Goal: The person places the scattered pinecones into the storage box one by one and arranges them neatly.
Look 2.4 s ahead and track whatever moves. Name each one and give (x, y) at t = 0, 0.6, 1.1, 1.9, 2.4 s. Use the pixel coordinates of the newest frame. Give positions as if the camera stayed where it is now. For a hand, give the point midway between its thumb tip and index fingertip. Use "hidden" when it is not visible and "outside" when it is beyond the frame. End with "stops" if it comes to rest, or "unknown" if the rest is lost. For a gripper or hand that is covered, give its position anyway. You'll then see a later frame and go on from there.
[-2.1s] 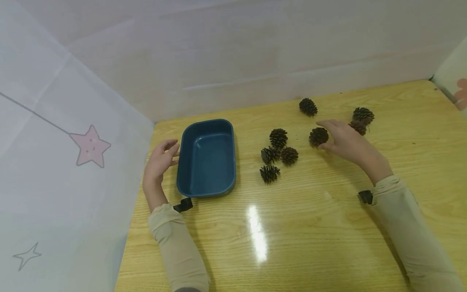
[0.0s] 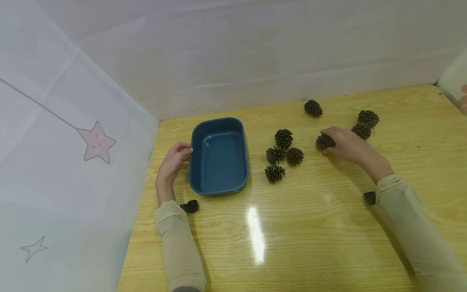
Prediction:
round brown pinecone: (325, 142) (325, 135) (321, 132) (315, 130) (310, 129)
right hand: (317, 142) (316, 136) (312, 134) (306, 132) (301, 130)

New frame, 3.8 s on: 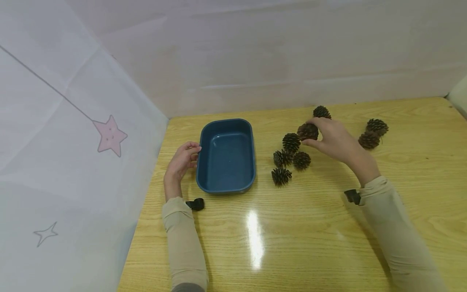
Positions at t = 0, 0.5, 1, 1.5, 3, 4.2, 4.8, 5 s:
round brown pinecone: (307, 132) (304, 133) (302, 133) (299, 134) (292, 135) (281, 135) (272, 137) (270, 137)
right hand: (299, 133) (295, 133) (293, 134) (290, 135) (283, 136) (271, 136) (263, 138) (261, 138)

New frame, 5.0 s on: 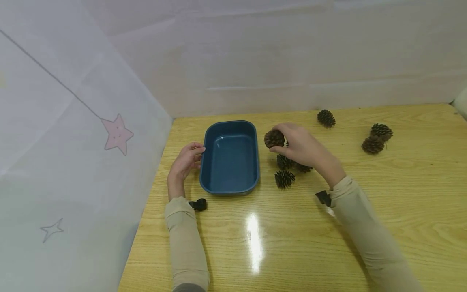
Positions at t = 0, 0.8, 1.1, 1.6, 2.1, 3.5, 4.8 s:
round brown pinecone: (274, 139) (267, 142) (265, 143) (260, 148) (256, 152) (253, 158) (245, 167)
right hand: (265, 140) (257, 144) (256, 145) (251, 148) (246, 152) (242, 157) (236, 169)

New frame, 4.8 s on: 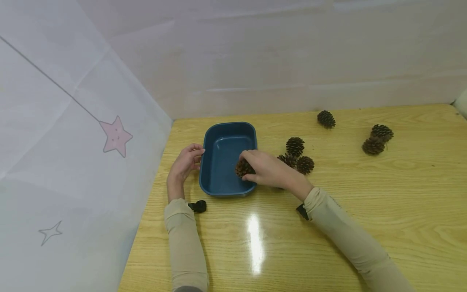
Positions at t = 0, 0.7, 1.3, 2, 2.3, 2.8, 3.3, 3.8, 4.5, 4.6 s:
round brown pinecone: (244, 169) (243, 173) (243, 177) (243, 179) (243, 180) (244, 181) (247, 183) stops
right hand: (235, 170) (234, 175) (234, 177) (235, 179) (235, 179) (235, 180) (235, 168) (270, 137) (292, 141) (292, 142)

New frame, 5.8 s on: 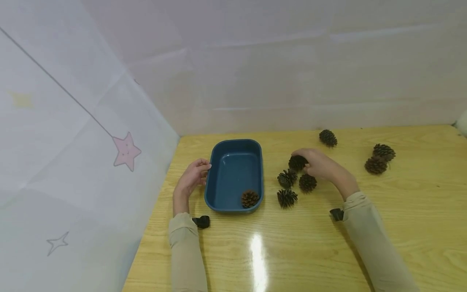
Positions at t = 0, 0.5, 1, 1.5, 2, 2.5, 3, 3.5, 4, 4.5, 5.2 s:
dark open-scaled pinecone: (298, 162) (299, 158) (301, 157) (302, 154) (301, 149) (304, 146) (304, 145) (302, 145) (298, 145) (293, 146) (285, 148)
right hand: (292, 161) (292, 158) (294, 157) (295, 153) (295, 148) (296, 143) (297, 140) (296, 140) (292, 140) (286, 142) (278, 144)

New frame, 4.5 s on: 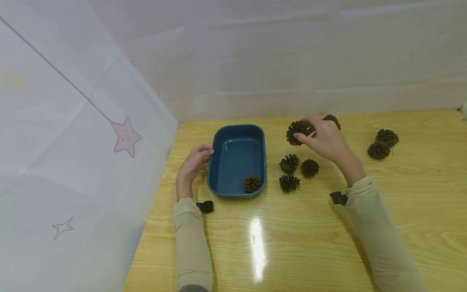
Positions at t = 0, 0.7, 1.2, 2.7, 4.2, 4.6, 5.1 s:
dark open-scaled pinecone: (298, 133) (290, 135) (288, 135) (279, 138) (269, 144) (267, 146) (262, 150)
right hand: (290, 129) (283, 131) (281, 131) (271, 134) (260, 142) (258, 144) (253, 148)

